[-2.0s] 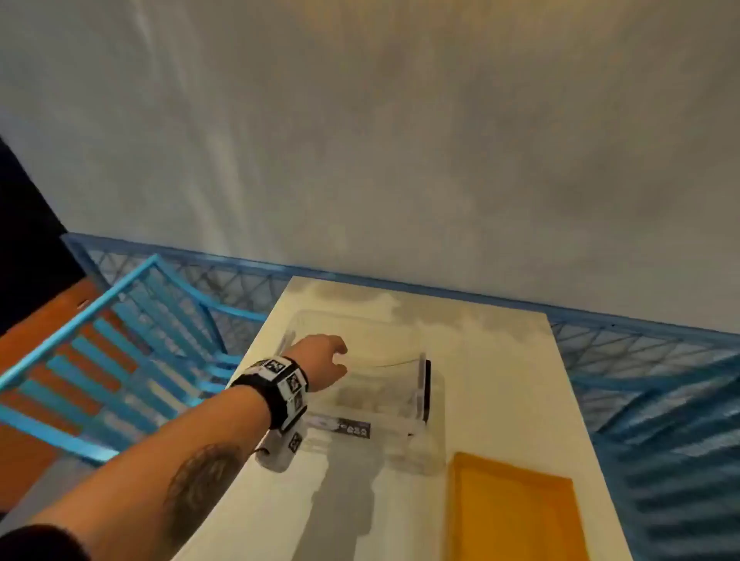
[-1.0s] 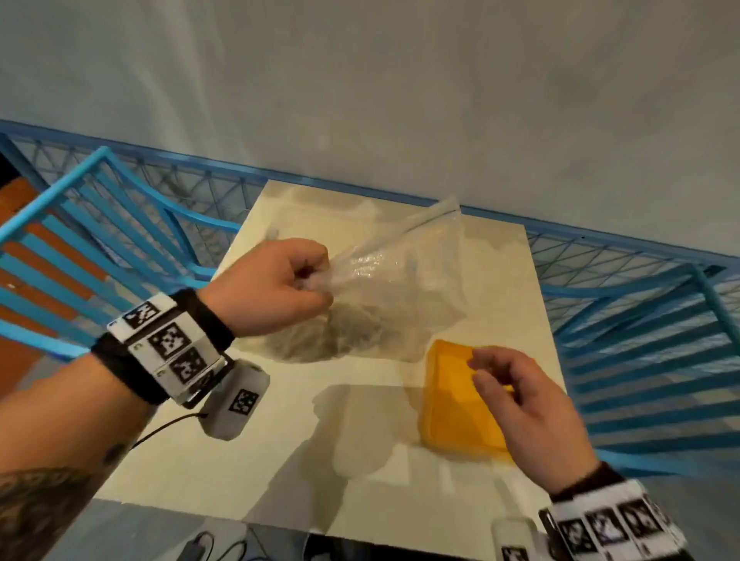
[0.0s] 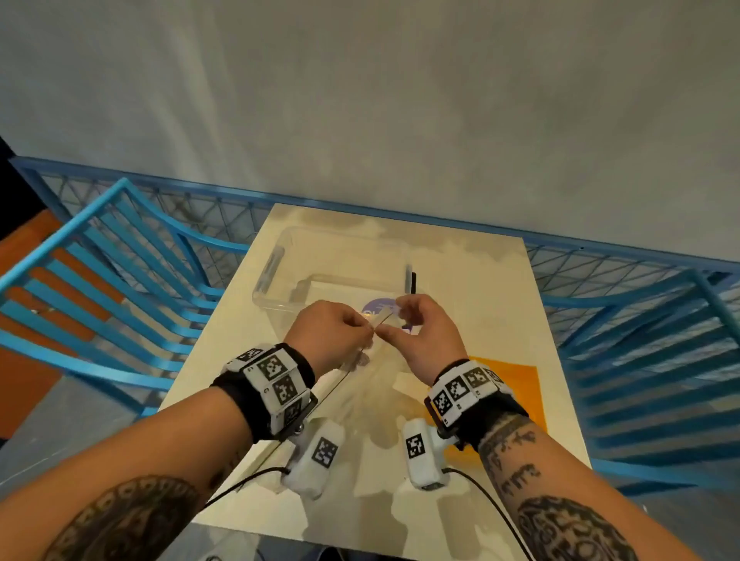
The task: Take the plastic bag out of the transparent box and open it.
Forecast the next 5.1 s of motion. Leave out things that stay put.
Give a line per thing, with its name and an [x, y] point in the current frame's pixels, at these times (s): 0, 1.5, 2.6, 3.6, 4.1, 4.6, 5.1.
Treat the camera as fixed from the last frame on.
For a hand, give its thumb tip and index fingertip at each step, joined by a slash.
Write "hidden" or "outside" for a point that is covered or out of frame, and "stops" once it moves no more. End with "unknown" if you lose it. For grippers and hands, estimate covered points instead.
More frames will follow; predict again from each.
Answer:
clear plastic zip bag: [364, 382] [385, 370] [368, 377] [361, 391] [365, 380] [362, 381] [349, 395]
left hand: [366, 333]/[368, 343] [378, 317]/[383, 329] [376, 344]/[373, 361] [361, 342]/[359, 358] [347, 357]/[351, 372] [353, 359]/[337, 371] [311, 360]/[323, 363]
right hand: [380, 325]/[395, 312] [396, 313]/[399, 330] [383, 333]/[386, 344] [366, 371]/[372, 378] [367, 375]/[378, 376] [374, 403]/[405, 357] [363, 399]/[369, 413]

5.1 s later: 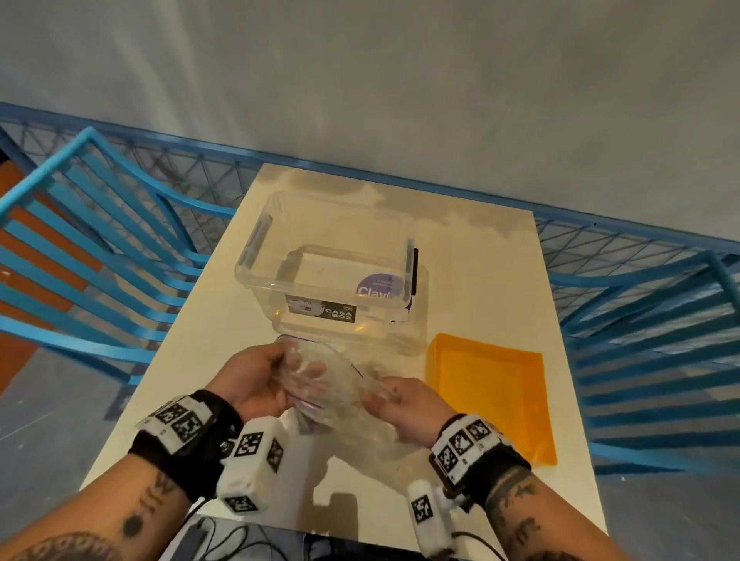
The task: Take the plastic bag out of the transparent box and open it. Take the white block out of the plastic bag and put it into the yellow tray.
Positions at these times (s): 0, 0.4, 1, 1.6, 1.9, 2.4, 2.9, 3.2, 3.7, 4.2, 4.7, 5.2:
clear plastic zip bag: [341, 399] [347, 397] [340, 367] [349, 384] [360, 384] [360, 376] stops
white block: hidden hidden hidden hidden hidden hidden [458, 363] [460, 373] [437, 356] [434, 356] [441, 350] [441, 350]
left hand: [299, 348]/[312, 353] [333, 389]/[345, 352] [294, 358]/[297, 359] [328, 381]/[315, 380] [329, 372]/[324, 382] [316, 351]/[320, 355] [450, 346]/[446, 338] [456, 371]/[450, 365] [432, 376]/[432, 374] [431, 377]/[431, 376] [445, 372]/[438, 349] [471, 362]/[472, 352]
right hand: [357, 393]/[363, 407] [354, 376]/[352, 377] [378, 333]/[376, 350] [421, 399]/[423, 383] [448, 441]/[442, 450] [455, 450]/[441, 440] [461, 362]/[460, 371] [463, 376]/[466, 381] [441, 361]/[447, 361] [437, 360]/[441, 361] [460, 358]/[460, 361] [472, 367]/[472, 366]

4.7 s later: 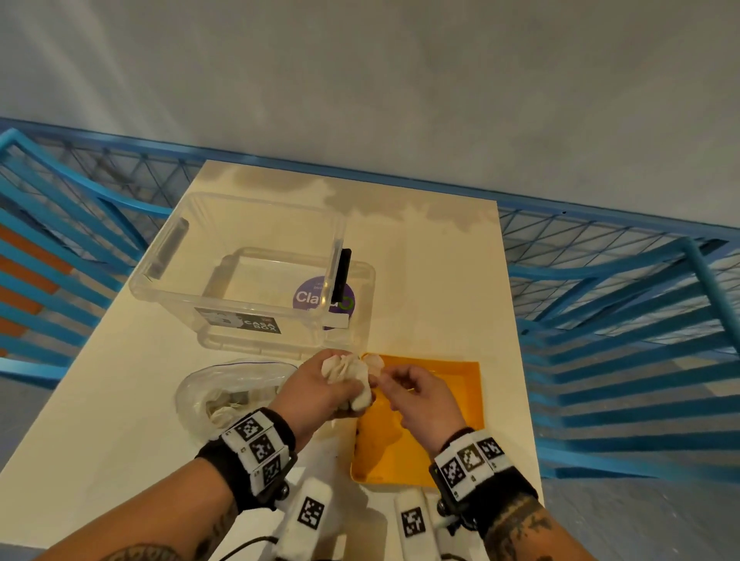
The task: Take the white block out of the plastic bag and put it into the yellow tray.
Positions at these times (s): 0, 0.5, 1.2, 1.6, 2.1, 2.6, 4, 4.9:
white block: hidden [385, 376] [382, 394] [372, 377] [374, 378] [373, 370] stops
white block: hidden hidden hidden hidden hidden [352, 382] [372, 390] hidden
left hand: [361, 390]/[358, 364] [383, 381]/[387, 369] [353, 394]/[351, 394] [361, 411]/[357, 404] [345, 389]/[345, 392] [380, 398]/[369, 391] [358, 421]/[353, 419] [383, 389]/[382, 388]
right hand: [381, 373]/[383, 376] [385, 386]/[387, 385] [383, 396]/[393, 398] [364, 383]/[374, 389] [377, 383]/[388, 382] [377, 381]/[376, 387] [366, 385]/[378, 388] [380, 383]/[382, 370]

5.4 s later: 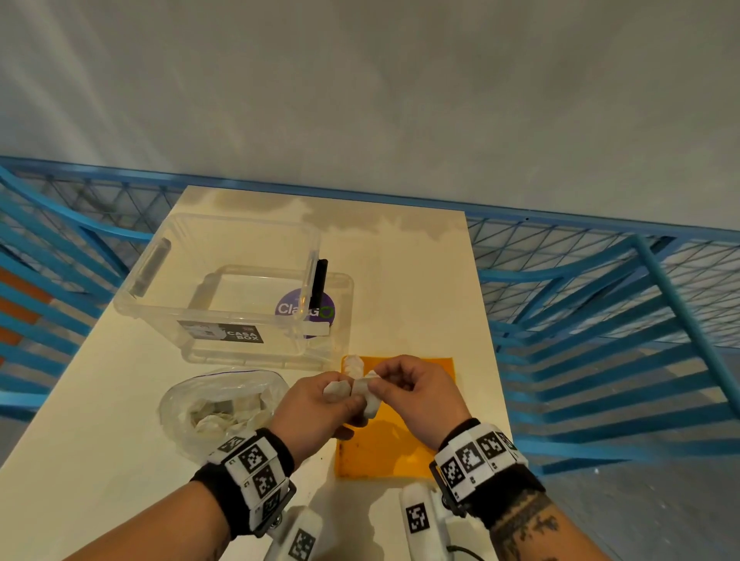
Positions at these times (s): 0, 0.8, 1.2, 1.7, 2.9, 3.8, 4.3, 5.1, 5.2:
white block: [367, 396] [358, 418] [354, 400] hidden hidden [354, 396] stops
white block: [335, 390] [329, 399] [328, 400] [332, 385] [352, 413] stops
left hand: [361, 401]/[359, 397] [343, 416]/[338, 408] [343, 416]/[336, 406] [342, 394]/[338, 365] [339, 425]/[333, 414] [262, 412]/[259, 408] [233, 400]/[225, 407] [331, 361]/[338, 346] [330, 357]/[339, 345]
right hand: [371, 382]/[374, 376] [359, 413]/[366, 412] [355, 395]/[359, 393] [342, 381]/[345, 369] [354, 405]/[360, 401] [363, 471]/[368, 474] [362, 471]/[366, 474] [348, 382]/[349, 379] [364, 372]/[361, 377]

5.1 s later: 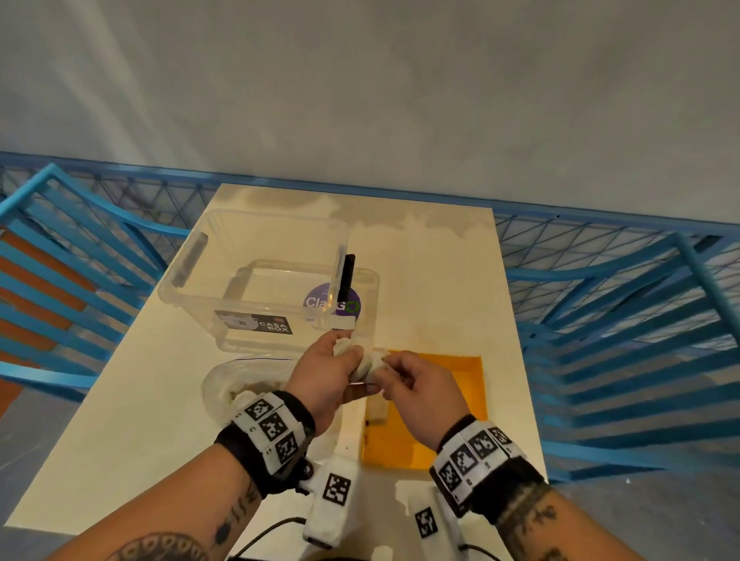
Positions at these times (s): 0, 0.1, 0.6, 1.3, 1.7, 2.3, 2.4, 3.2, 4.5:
white block: [370, 364] [383, 361] [405, 358] [384, 444] [377, 412] stops
white block: hidden hidden hidden hidden [324, 408] [361, 378] [369, 377] [380, 441] hidden
white block: hidden hidden hidden hidden hidden hidden hidden [318, 398] [388, 424]
left hand: [360, 352]/[366, 338] [358, 348]/[367, 337] [402, 357]/[396, 361] [346, 379]/[347, 385] [330, 393]/[338, 386] [368, 388]/[361, 359] [373, 387]/[369, 357] [329, 419]/[327, 381] [358, 421]/[361, 401]
right hand: [376, 372]/[377, 370] [392, 363]/[388, 368] [410, 364]/[409, 365] [383, 435]/[384, 429] [377, 400]/[380, 399] [364, 378]/[366, 376] [373, 372]/[374, 376] [381, 432]/[382, 428] [391, 414]/[393, 416]

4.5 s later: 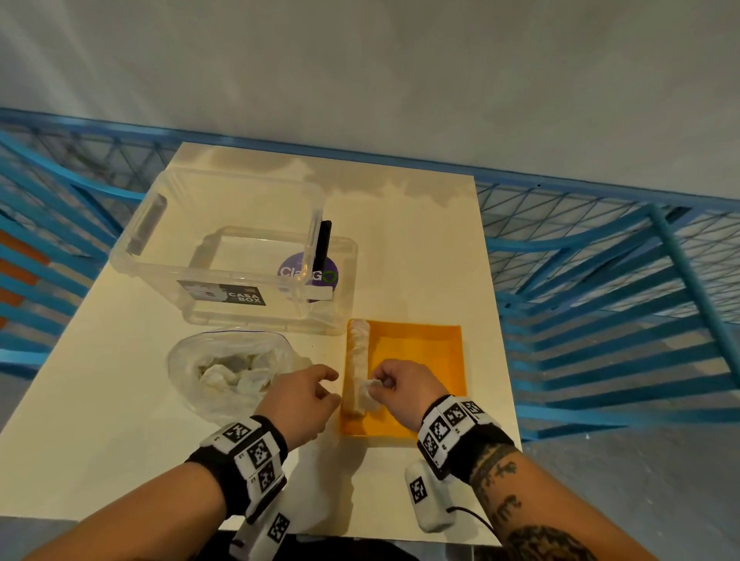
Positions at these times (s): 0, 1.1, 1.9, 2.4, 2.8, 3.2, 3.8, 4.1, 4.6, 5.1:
white block: [367, 394] [354, 419] stops
white block: hidden hidden hidden [236, 373] [279, 346] [362, 346] [384, 346] [379, 376] [377, 347] [374, 337]
left hand: [336, 393]/[339, 372] [263, 356]/[266, 361] [244, 376]/[237, 380] [236, 350]/[227, 368] [269, 325]/[284, 318] [357, 308]/[356, 335] [382, 344]/[379, 350] [381, 379]/[376, 383] [352, 369]/[340, 358] [351, 369]/[341, 359]
right hand: [370, 384]/[372, 386] [371, 408]/[385, 413] [372, 421]/[389, 428] [373, 419]/[389, 431] [379, 398]/[388, 412] [358, 353]/[365, 352] [377, 364]/[389, 356] [380, 377]/[383, 378] [380, 342]/[384, 344] [375, 331]/[385, 333]

